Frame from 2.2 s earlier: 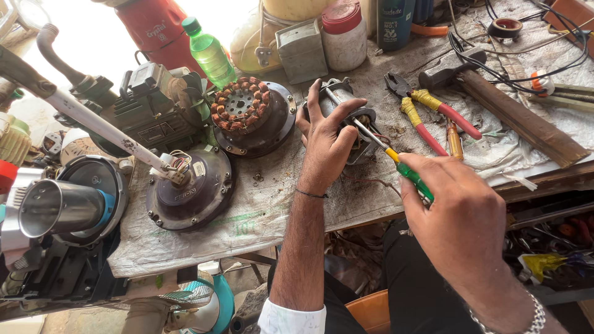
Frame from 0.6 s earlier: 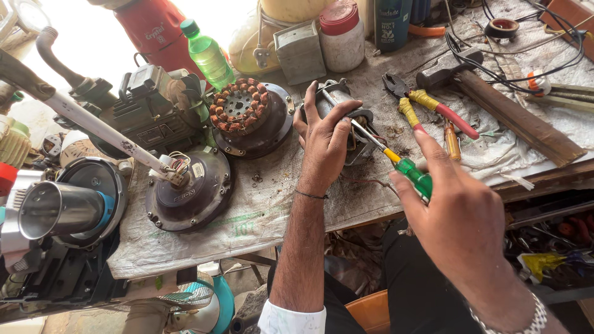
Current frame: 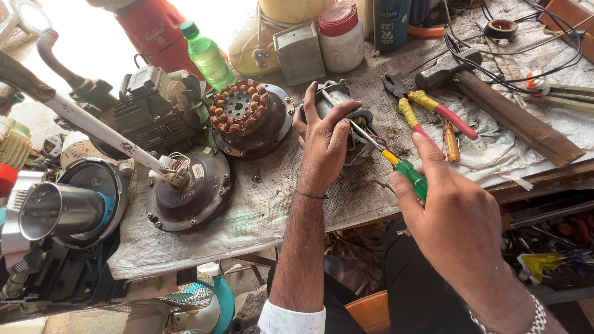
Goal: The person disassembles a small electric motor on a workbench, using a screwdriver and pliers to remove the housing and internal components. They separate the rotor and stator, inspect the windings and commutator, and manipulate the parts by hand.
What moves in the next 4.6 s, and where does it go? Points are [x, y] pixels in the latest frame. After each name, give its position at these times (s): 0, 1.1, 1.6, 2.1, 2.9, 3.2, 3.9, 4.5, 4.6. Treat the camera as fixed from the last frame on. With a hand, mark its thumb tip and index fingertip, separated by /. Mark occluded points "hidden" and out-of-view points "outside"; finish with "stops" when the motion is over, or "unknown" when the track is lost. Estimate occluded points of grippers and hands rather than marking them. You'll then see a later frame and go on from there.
green-handled screwdriver: [396, 162] [395, 162] [393, 163] [394, 162] [389, 150] stops
small electric motor with shaft and wires: [354, 133] [352, 133] [351, 134] [352, 133] [349, 133] [341, 127] [340, 126] [343, 130] [345, 131]
left hand: [346, 125]/[358, 109] [346, 126]/[357, 110] [345, 126]/[357, 109] [344, 126]/[356, 110] [334, 126]/[319, 83] stops
right hand: [393, 175]/[417, 132] [393, 183]/[416, 133] [397, 183]/[412, 136] [400, 178]/[413, 139] [381, 122]/[397, 90] [347, 125]/[357, 88] [341, 125]/[362, 86] [350, 129]/[371, 93] [367, 122]/[391, 86]

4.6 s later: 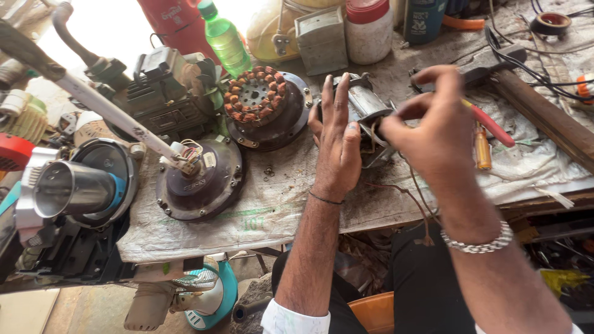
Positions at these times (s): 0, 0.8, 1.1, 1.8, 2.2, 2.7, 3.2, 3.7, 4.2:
small electric motor with shaft and wires: [368, 128] [370, 128] [366, 130] [367, 130] [371, 130] [368, 134] [367, 137] [354, 138] [363, 135]
silver metal motor housing: [364, 102] [358, 106] [355, 106] [357, 106] [361, 107] [356, 110] [353, 114] [342, 117] [352, 118]
left hand: [356, 125]/[344, 75] [356, 125]/[320, 84] [333, 111]/[310, 93] [337, 111]/[316, 95] [339, 113]/[318, 99] [330, 114]/[313, 91] [324, 119]/[309, 94] [319, 132]/[299, 101] [289, 196]/[302, 128]
right hand: [392, 119]/[423, 82] [427, 133]/[439, 113] [394, 129]/[402, 93] [440, 125]/[437, 131] [362, 288]/[366, 283] [344, 206]/[349, 198] [338, 192]/[343, 185] [357, 193]/[363, 184] [362, 256]/[368, 242]

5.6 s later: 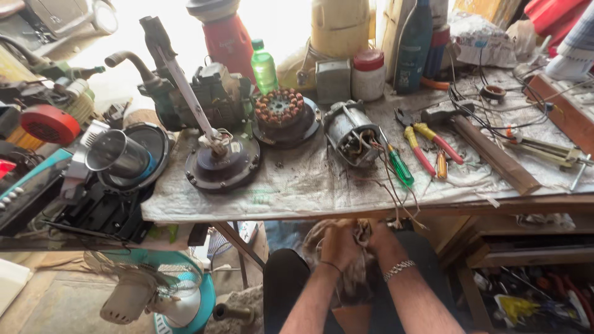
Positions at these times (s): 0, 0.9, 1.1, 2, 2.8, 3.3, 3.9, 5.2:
silver metal motor housing: [348, 123] [348, 123] [348, 123] [348, 123] [348, 123] [357, 120] [345, 121] [364, 120]
red and yellow pliers: [423, 138] [423, 138] [423, 138] [423, 138] [423, 138] [423, 138] [417, 131] [412, 105]
dirty brown cloth rag: [342, 255] [343, 249] [337, 257] [342, 256] [355, 245] stops
left hand: [360, 235]/[356, 225] [328, 204]/[327, 202] [320, 209]/[325, 208] [327, 208]/[334, 209] [376, 203]/[382, 185] [358, 108]/[349, 91] [344, 139]/[337, 94] [375, 150]/[335, 121]
right hand: [361, 213]/[360, 225] [341, 205]/[338, 194] [340, 230]/[337, 221] [336, 217]/[340, 211] [340, 231]/[337, 228] [406, 166]/[402, 168] [413, 143]/[421, 133] [409, 117]/[426, 102]

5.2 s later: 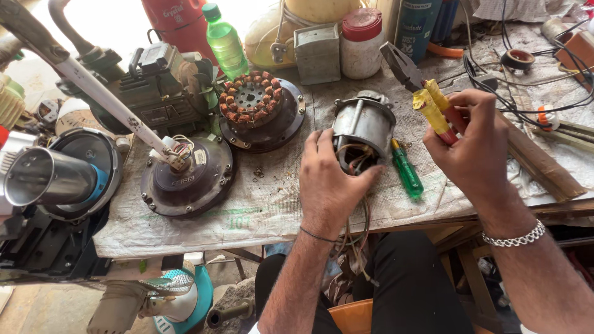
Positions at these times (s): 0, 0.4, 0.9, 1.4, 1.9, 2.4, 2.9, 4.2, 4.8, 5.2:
small electric motor with shaft and wires: [360, 141] [363, 140] [338, 155] [339, 157] [343, 152] [338, 150] [340, 149] [339, 149] [341, 146] [349, 137]
silver metal motor housing: [364, 122] [366, 121] [342, 140] [345, 144] [354, 149] [347, 147] [348, 146] [348, 147] [349, 142] [357, 126]
red and yellow pliers: [432, 100] [425, 117] [422, 131] [418, 108] [421, 115] [421, 115] [421, 115] [421, 115] [421, 115] [422, 121]
left hand: [382, 169]/[325, 131] [386, 175]/[337, 125] [360, 186]/[310, 147] [358, 193]/[310, 144] [328, 180]/[343, 118] [320, 180]/[328, 122] [321, 181]/[329, 123] [321, 182]/[324, 123] [327, 177]/[323, 123] [352, 169]/[315, 124]
right hand: [429, 122]/[455, 102] [426, 137]/[435, 105] [418, 142]/[433, 117] [417, 132]/[433, 109] [422, 151]/[408, 135] [406, 139]/[402, 126] [414, 129]/[407, 128] [403, 131]/[401, 124] [425, 150]/[444, 124] [423, 138]/[437, 125]

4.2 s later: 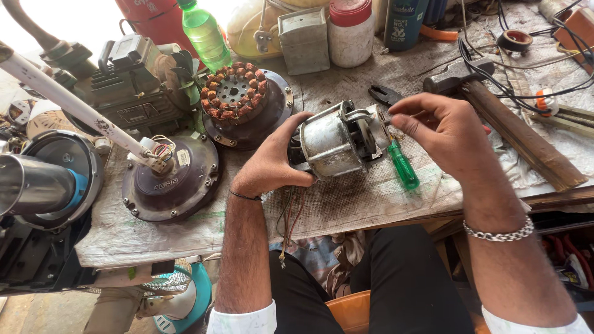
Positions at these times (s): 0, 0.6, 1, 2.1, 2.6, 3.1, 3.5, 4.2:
small electric motor with shaft and wires: [329, 142] [331, 139] [340, 129] [341, 136] [342, 133] [343, 133] [341, 135] [335, 154]
silver metal motor housing: [339, 139] [340, 134] [347, 118] [343, 119] [344, 114] [345, 113] [344, 116] [348, 110]
red and yellow pliers: [399, 104] [399, 104] [414, 110] [388, 127] [385, 137] [424, 105] [404, 110] [418, 123]
left hand: [310, 179]/[312, 115] [316, 174]/[310, 116] [342, 164]/[302, 116] [366, 162]/[313, 127] [365, 162]/[311, 127] [365, 165]/[311, 130] [364, 168]/[309, 132] [362, 178]/[310, 141]
right hand: [394, 122]/[392, 114] [419, 139]/[438, 111] [417, 127]/[431, 112] [404, 155]/[404, 110] [399, 159]/[404, 111] [421, 130]/[447, 89] [396, 107]/[414, 84] [350, 106]/[357, 78]

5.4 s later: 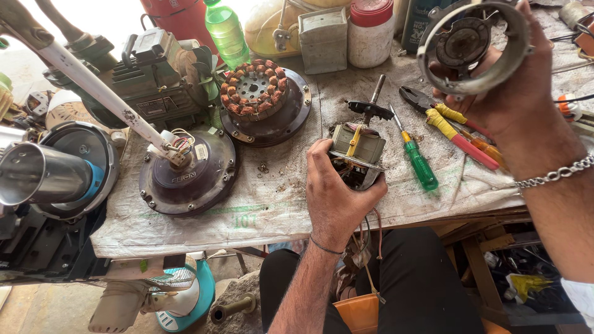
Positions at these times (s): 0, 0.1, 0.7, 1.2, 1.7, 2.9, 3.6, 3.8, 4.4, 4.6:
silver metal motor housing: [474, 46] [480, 50] [450, 57] [410, 55] [420, 61] stops
left hand: [382, 178]/[333, 141] [382, 178]/[332, 141] [381, 178]/[332, 141] [382, 176]/[331, 140] [384, 181]/[333, 140] [370, 158]/[328, 139] [380, 140]/[345, 139] [380, 137]/[355, 150] [368, 128]/[351, 149] [367, 128]/[352, 150]
right hand: [529, 9]/[443, 32] [531, 10]/[451, 34] [429, 71]/[486, 20] [398, 84]/[425, 20] [375, 108]/[377, 77] [399, 136]/[402, 113] [384, 187]/[392, 161] [389, 175]/[397, 155] [384, 160]/[392, 150] [384, 161]/[393, 145]

